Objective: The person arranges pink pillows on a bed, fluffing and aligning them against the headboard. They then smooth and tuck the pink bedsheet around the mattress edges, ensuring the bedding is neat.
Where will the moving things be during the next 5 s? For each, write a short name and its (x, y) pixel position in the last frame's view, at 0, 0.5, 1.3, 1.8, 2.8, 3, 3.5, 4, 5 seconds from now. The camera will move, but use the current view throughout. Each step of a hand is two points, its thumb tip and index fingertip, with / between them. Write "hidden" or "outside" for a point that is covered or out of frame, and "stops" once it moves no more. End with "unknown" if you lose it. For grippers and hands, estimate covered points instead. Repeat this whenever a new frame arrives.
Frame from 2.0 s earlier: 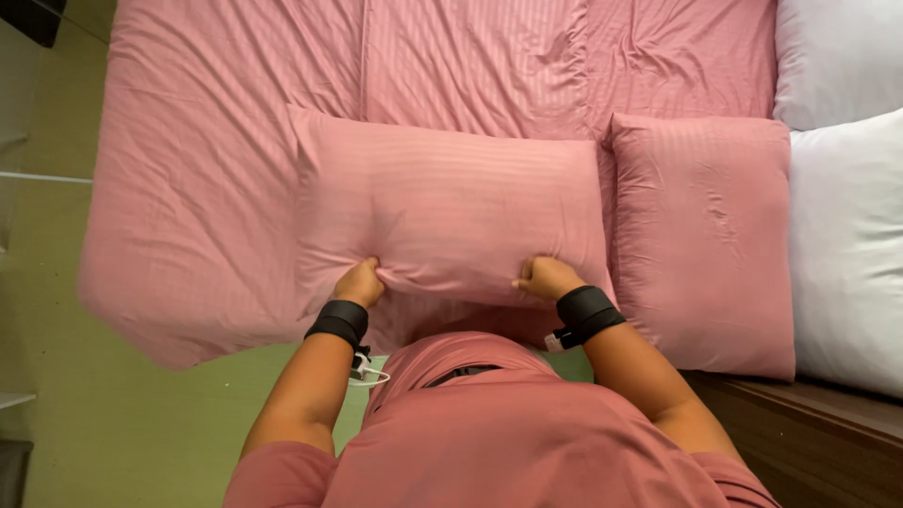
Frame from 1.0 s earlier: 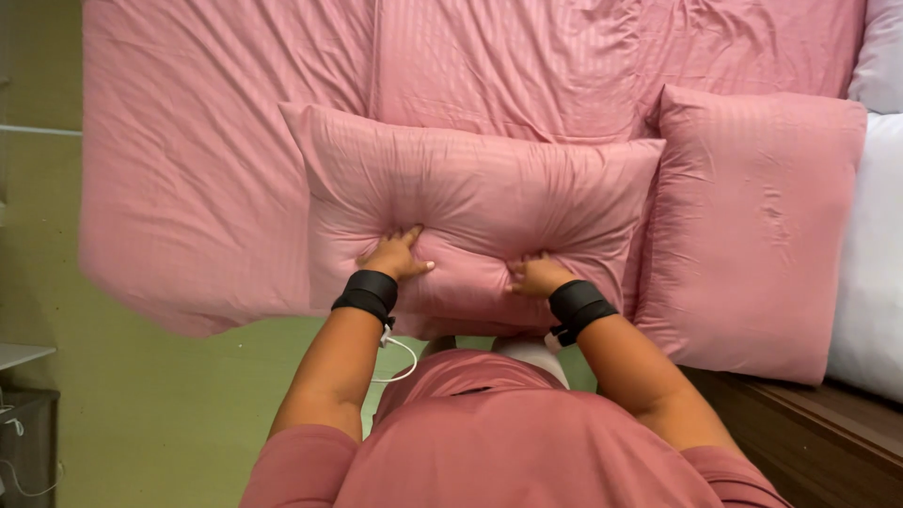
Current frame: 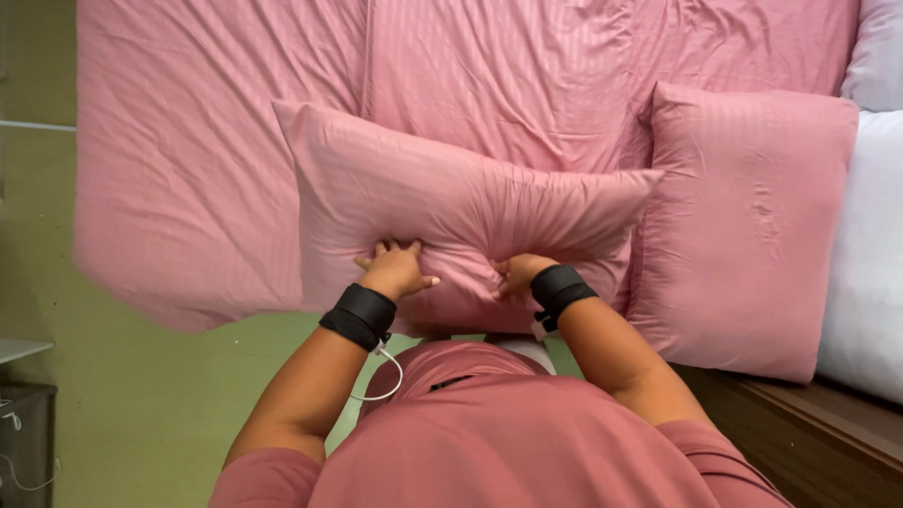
pink striped pillow: (466, 229) (459, 233) (459, 232) (440, 236) (456, 244) (446, 263) (440, 269) (453, 247) (438, 298)
left hand: (438, 287)/(416, 239) (429, 296)/(426, 237) (414, 289)/(414, 233) (376, 326)/(376, 264) (397, 328)/(387, 268) (381, 368)/(373, 307) (386, 367)/(375, 303) (416, 305)/(395, 248) (380, 398)/(371, 330)
right hand: (495, 301)/(491, 264) (489, 263)/(497, 213) (470, 323)/(487, 271) (464, 331)/(480, 280) (454, 337)/(469, 291) (447, 379)/(453, 335) (441, 376)/(456, 329) (455, 312)/(479, 274) (442, 420)/(457, 366)

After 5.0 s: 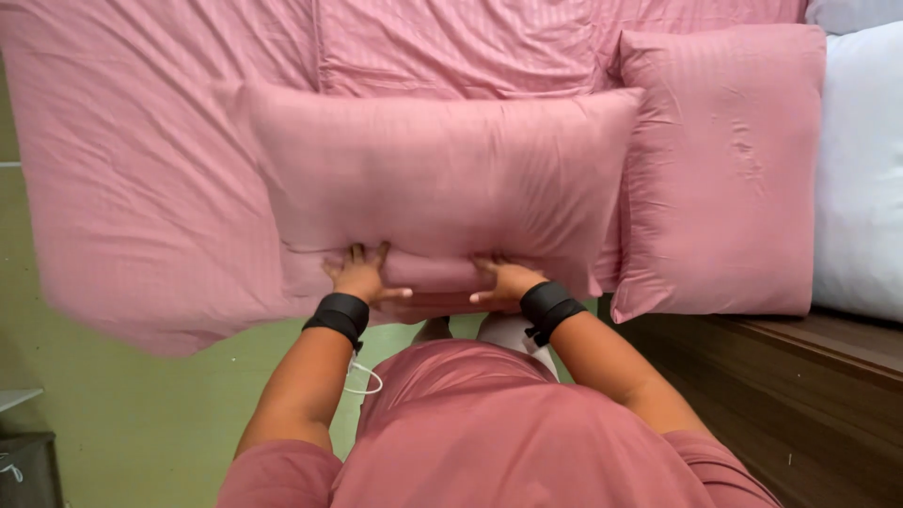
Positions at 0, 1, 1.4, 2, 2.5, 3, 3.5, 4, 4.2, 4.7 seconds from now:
pink striped pillow: (440, 190) (450, 149) (452, 153) (442, 121) (451, 137) (455, 161) (457, 157) (443, 163) (437, 168) (417, 172)
left hand: (410, 297)/(383, 240) (466, 185)/(431, 142) (470, 173)/(429, 135) (461, 191)/(429, 139) (466, 186)/(428, 136) (413, 262)/(393, 212) (403, 231)/(380, 209) (435, 256)/(413, 262) (439, 282)/(416, 281) (439, 267)/(426, 288)
right hand: (473, 300)/(474, 253) (509, 181)/(521, 155) (509, 172)/(520, 151) (514, 194)/(516, 160) (515, 188)/(522, 147) (507, 259)/(498, 218) (547, 202)/(555, 178) (596, 194)/(608, 200) (583, 198)/(591, 204) (549, 204)/(541, 225)

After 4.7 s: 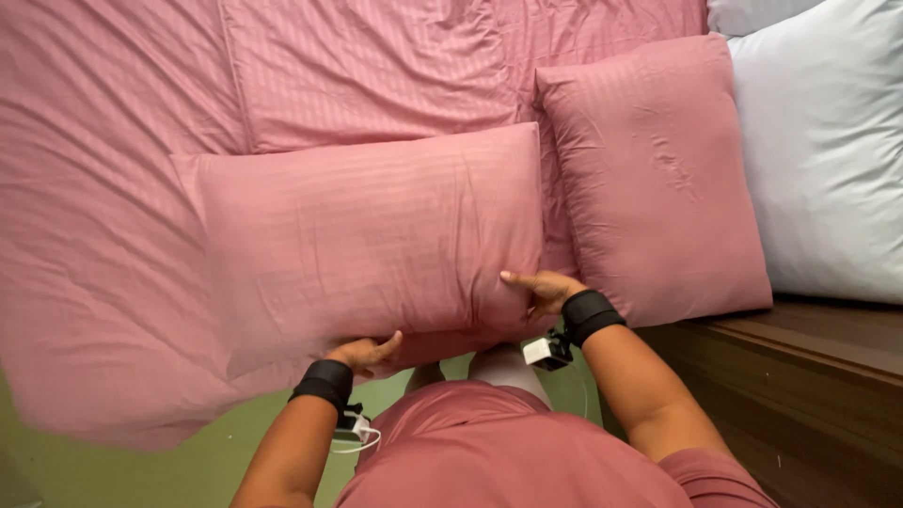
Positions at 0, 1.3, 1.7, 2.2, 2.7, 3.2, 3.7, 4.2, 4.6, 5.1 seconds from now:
pink striped pillow: (375, 243) outside outside outside outside stops
pink striped duvet: (205, 113) (205, 113) (205, 113) (205, 113) (205, 113) (205, 113) (205, 113) (205, 113) (279, 105) (236, 145)
left hand: (399, 335)/(391, 354) outside outside outside (580, 56)/(565, 50) (504, 153)/(493, 153) (467, 235)/(456, 229) (382, 255)/(378, 248) (308, 238)/(299, 234) (281, 268)/(286, 278)
right hand: (507, 273)/(504, 290) (775, 7)/outside outside outside (673, 12)/(672, 21) (603, 132)/(611, 98) (638, 109)/(666, 78) (575, 213)/(573, 199) (542, 243)/(545, 226) (497, 284)/(500, 270)

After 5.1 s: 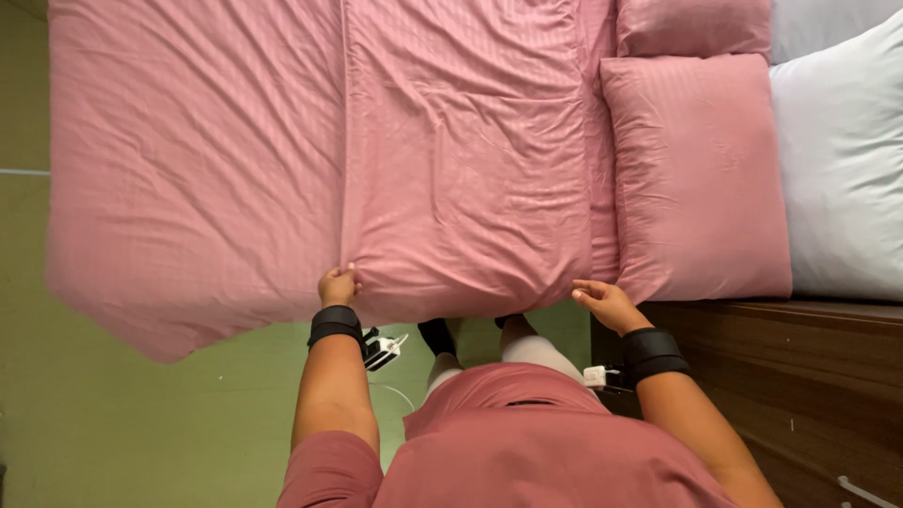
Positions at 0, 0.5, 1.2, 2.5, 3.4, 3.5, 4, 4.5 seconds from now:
pink striped duvet: (339, 141) (346, 131) (397, 103) (397, 103) outside outside outside outside
left hand: (352, 264)/(354, 274) (361, 267)/(345, 270) (417, 237)/(406, 231) (598, 4)/outside outside outside outside (563, 145)/(544, 135)
right hand: (574, 295)/(572, 283) (580, 287)/(578, 274) (608, 270)/(608, 260) (592, 84)/(590, 67) (574, 85)/(575, 65) (584, 64)/(588, 41) (563, 90)/(568, 64) (619, 102)/(621, 81)

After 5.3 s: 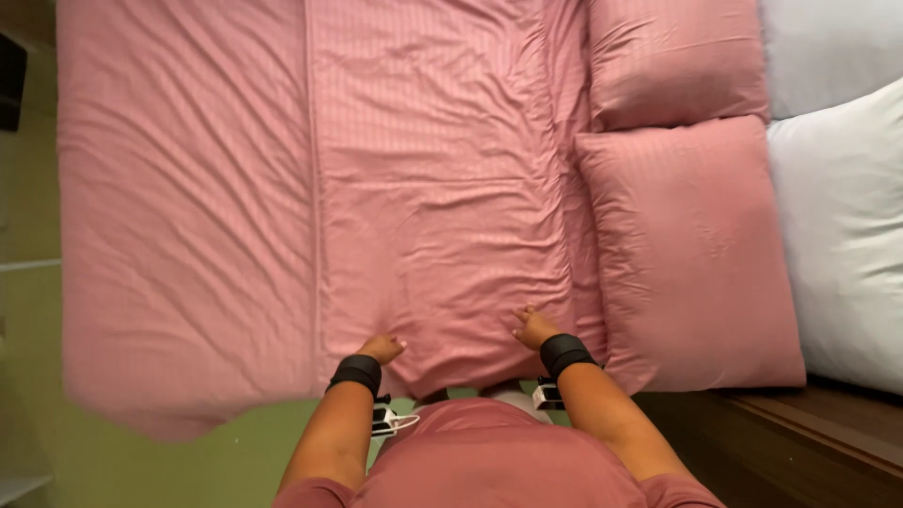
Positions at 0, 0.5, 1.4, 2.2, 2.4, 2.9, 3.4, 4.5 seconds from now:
pink striped duvet: (322, 176) (354, 214) (377, 116) (377, 116) (377, 116) (377, 116) (377, 116) (370, 105)
left hand: (409, 343)/(398, 336) (408, 367)/(393, 347) (378, 409)/(366, 400) (210, 424)/(206, 418) (165, 390)/(152, 386) (116, 301)/(108, 302) (137, 247)/(136, 245) (102, 244)/(111, 247)
right hand: (515, 334)/(515, 310) (534, 369)/(529, 344) (566, 329)/(561, 312) (404, 290)/(404, 274) (363, 265)/(362, 248) (257, 221)/(265, 213) (234, 235)/(242, 224) (187, 251)/(218, 225)

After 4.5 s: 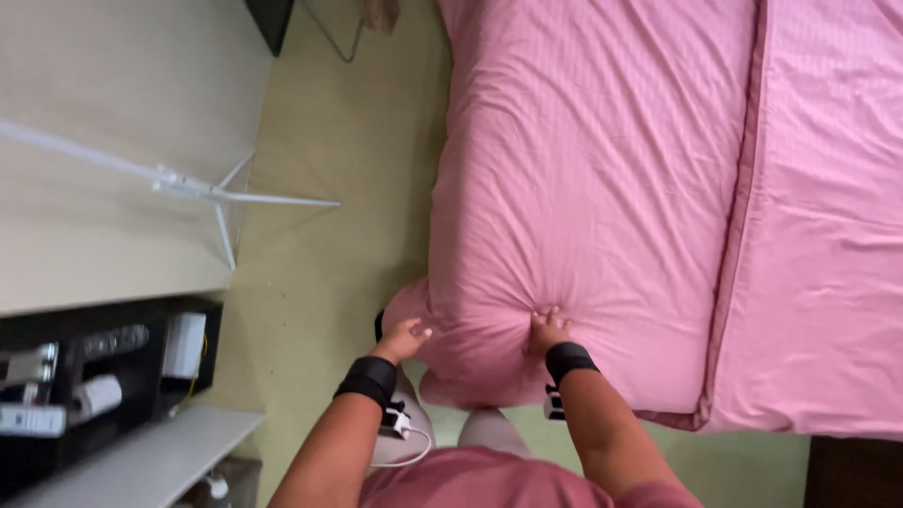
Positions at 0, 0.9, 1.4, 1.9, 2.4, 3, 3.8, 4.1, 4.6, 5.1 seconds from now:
pink striped duvet: (698, 183) (682, 240) (670, 258) (655, 293) (641, 298) (671, 274) (643, 201) (635, 157) stops
left hand: (431, 335)/(419, 321) (466, 316)/(448, 303) (461, 325)/(446, 322) (471, 357)/(451, 347) (466, 337)/(452, 333) (463, 353)/(451, 342) (404, 317)/(382, 294) (354, 266)/(348, 255) (207, 162)/(214, 148) outside
right hand: (523, 356)/(535, 318) (504, 336)/(509, 340) (497, 371)/(491, 373) (492, 389)/(495, 390) (501, 382)/(506, 384) (501, 395)/(503, 394) (489, 328)/(480, 326) (493, 281)/(491, 270) (436, 197)/(444, 178) (512, 62)/(523, 47)

